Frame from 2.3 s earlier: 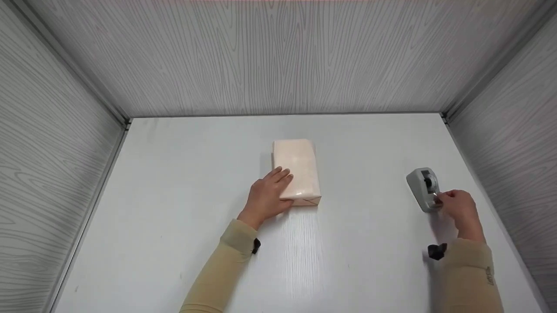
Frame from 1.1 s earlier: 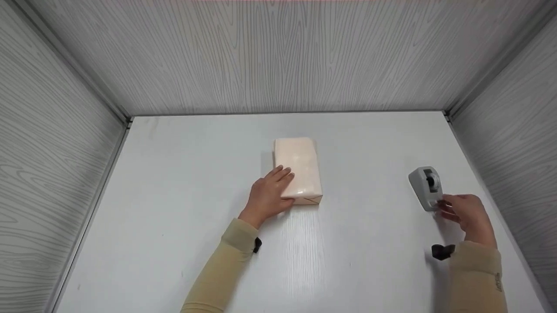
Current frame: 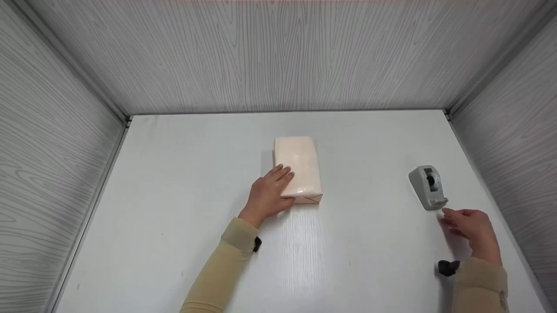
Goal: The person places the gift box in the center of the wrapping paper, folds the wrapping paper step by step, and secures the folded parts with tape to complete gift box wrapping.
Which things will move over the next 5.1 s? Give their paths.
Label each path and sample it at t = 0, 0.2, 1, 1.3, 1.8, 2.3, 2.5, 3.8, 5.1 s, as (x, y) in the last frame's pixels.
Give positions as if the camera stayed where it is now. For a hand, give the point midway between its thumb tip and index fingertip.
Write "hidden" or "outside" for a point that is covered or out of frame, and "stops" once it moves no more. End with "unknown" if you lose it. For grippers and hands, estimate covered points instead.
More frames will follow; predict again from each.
strip of clear tape: (442, 207) (442, 207) (442, 207) (444, 210) (431, 211) (372, 218) (349, 218) (301, 197) (303, 197)
right hand: (439, 210) (439, 209) (441, 207) (441, 209) (425, 212) (365, 212) (340, 212) (300, 199) (300, 197)

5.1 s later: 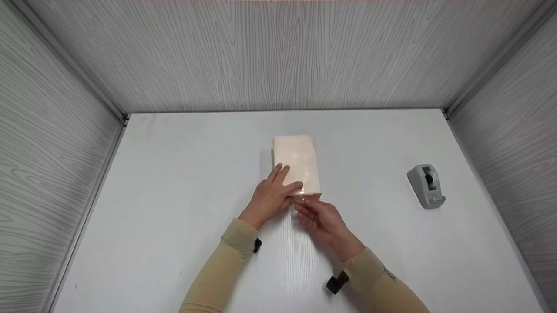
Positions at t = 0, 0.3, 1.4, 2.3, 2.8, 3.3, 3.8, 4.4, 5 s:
left hand: (296, 187) (297, 187) (295, 186) (295, 186) (290, 182) (274, 164) (276, 168) (278, 171) (279, 177)
right hand: (298, 195) (297, 196) (294, 195) (295, 201) (324, 191) (317, 172) (313, 173) (320, 177) (321, 183)

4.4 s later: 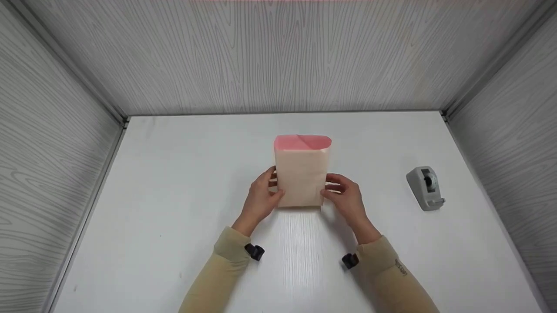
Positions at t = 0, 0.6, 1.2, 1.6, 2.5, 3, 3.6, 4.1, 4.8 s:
gift box in pale pink wrapping paper: (301, 171) (303, 179) stops

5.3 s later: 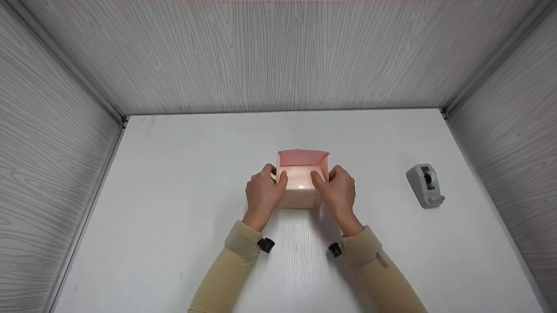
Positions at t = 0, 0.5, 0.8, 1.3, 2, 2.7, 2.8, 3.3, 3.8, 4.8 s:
right hand: (317, 174) (318, 172) (318, 174) (318, 173) (325, 179) (327, 179) (327, 178) (326, 175) (326, 168) (325, 152)

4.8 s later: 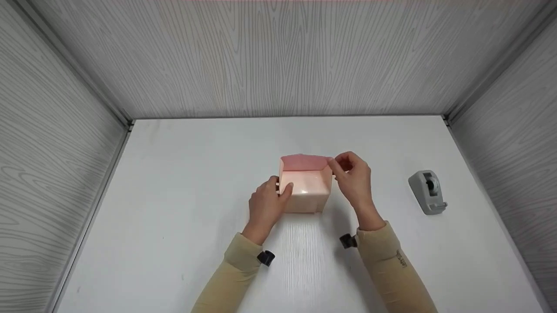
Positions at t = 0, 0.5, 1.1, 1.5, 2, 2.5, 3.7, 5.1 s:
right hand: (327, 157) (328, 179) (320, 181) (316, 183) (305, 184) (296, 182) (307, 189) (315, 166)

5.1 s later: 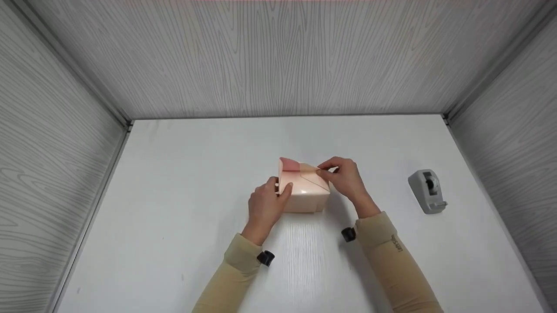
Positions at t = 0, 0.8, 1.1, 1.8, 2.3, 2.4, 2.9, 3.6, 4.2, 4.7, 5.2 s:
right hand: (314, 166) (306, 159) (299, 156) (297, 152) (315, 166) (315, 172) (309, 184) stops

